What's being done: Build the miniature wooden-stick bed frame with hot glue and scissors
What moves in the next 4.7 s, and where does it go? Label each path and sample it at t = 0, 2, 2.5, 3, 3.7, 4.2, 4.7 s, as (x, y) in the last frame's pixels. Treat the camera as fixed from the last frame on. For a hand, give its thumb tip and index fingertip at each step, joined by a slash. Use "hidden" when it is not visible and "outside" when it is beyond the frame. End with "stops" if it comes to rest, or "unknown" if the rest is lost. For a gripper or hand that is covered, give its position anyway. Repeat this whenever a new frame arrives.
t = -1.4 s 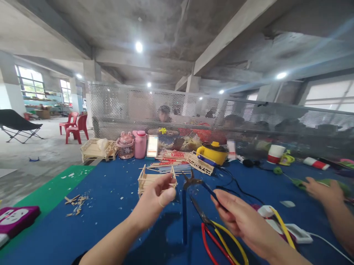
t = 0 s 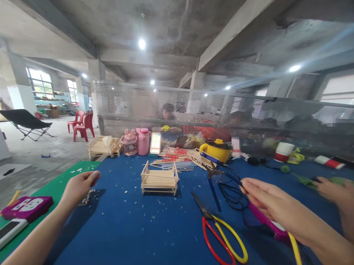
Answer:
miniature wooden-stick bed frame: (160, 180) (160, 180) (160, 180) (159, 179) (162, 172) (161, 173) (154, 163)
blue-handled cutting pliers: hidden (220, 179) (195, 180) (194, 177) stops
scissors with red and yellow handles: (215, 225) (215, 225) (215, 225) (215, 225) (215, 225) (215, 225) (208, 210)

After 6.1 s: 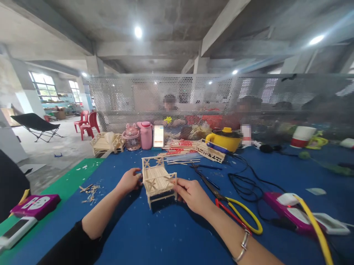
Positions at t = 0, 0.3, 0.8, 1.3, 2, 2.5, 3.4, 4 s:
miniature wooden-stick bed frame: (158, 182) (161, 177) (158, 169) (158, 164) (161, 171) (161, 174) (167, 170) (167, 173)
left hand: (146, 171)/(144, 170) (148, 180)/(150, 173) (150, 177)/(150, 170) (137, 164)/(139, 165) (168, 192)/(166, 191) (161, 215)/(157, 219) (153, 175)/(148, 163) (149, 170)/(149, 166)
right hand: (173, 184)/(168, 186) (174, 176)/(174, 182) (166, 185)/(175, 199) (178, 177)/(182, 176) (161, 239)/(175, 248) (168, 243)/(156, 226) (183, 182)/(184, 186) (171, 194)/(176, 201)

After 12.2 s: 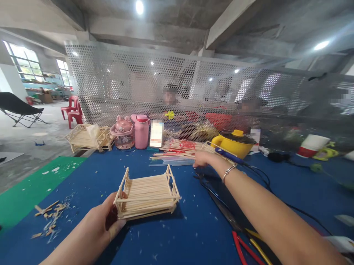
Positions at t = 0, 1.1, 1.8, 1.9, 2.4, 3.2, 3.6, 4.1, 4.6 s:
miniature wooden-stick bed frame: (148, 196) (154, 189) (154, 211) (154, 211) (163, 197) (168, 186) (161, 182) (165, 210) (165, 210)
bunch of thin wooden sticks: hidden outside (223, 239) (227, 241) (244, 228) (159, 243) outside outside (200, 250)
left hand: (127, 218)/(132, 200) (130, 209)/(130, 193) (77, 209)/(76, 210) (70, 206)/(67, 207) (139, 203)/(136, 195) (148, 191)/(145, 191) (141, 190)/(139, 192) (153, 235)/(156, 220) (181, 235)/(180, 236)
right hand: (190, 163)/(190, 159) (60, 192)/(67, 205) (190, 220)/(183, 222) (192, 220)/(185, 222) (205, 219)/(200, 222) (151, 209)/(154, 208) (158, 203)/(157, 214) (174, 232)/(172, 239) (224, 212)/(214, 213)

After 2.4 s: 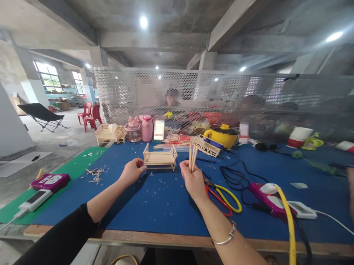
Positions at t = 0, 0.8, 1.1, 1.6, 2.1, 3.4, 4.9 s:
miniature wooden-stick bed frame: (160, 159) (163, 153) (159, 153) (159, 156) (159, 156) (161, 157) (151, 158)
bunch of thin wooden sticks: (192, 160) (158, 184) (162, 184) (162, 184) (178, 181) (165, 176) (165, 176)
left hand: (146, 167)/(144, 164) (152, 159)/(150, 162) (148, 161)/(147, 163) (154, 176)/(156, 171) (171, 183)/(171, 185) (153, 167)/(154, 156) (143, 151)/(143, 151)
right hand: (180, 164)/(179, 170) (154, 171)/(156, 173) (157, 161)/(157, 168) (163, 167)/(163, 172) (182, 151)/(181, 156) (174, 165)/(172, 158) (171, 162)/(170, 151)

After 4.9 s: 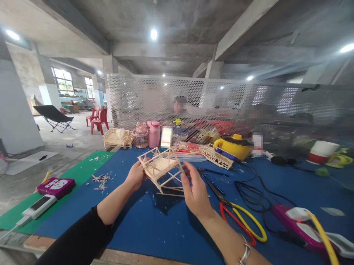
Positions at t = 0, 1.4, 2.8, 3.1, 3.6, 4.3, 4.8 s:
miniature wooden-stick bed frame: (161, 169) (166, 159) (172, 167) stops
bunch of thin wooden sticks: (173, 191) (173, 191) (171, 192) (173, 193) (175, 192) (172, 191) (182, 199)
left hand: (151, 159)/(151, 159) (154, 165)/(151, 159) (154, 177)/(156, 173) (160, 174)/(159, 174) (167, 183)/(165, 186) (172, 190)/(175, 190) (177, 204)/(178, 205)
right hand: (184, 175)/(183, 162) (183, 178)/(181, 172) (186, 189)/(184, 194) (186, 190)/(184, 193) (187, 189)/(184, 192) (177, 193)/(175, 195) (197, 204)/(195, 209)

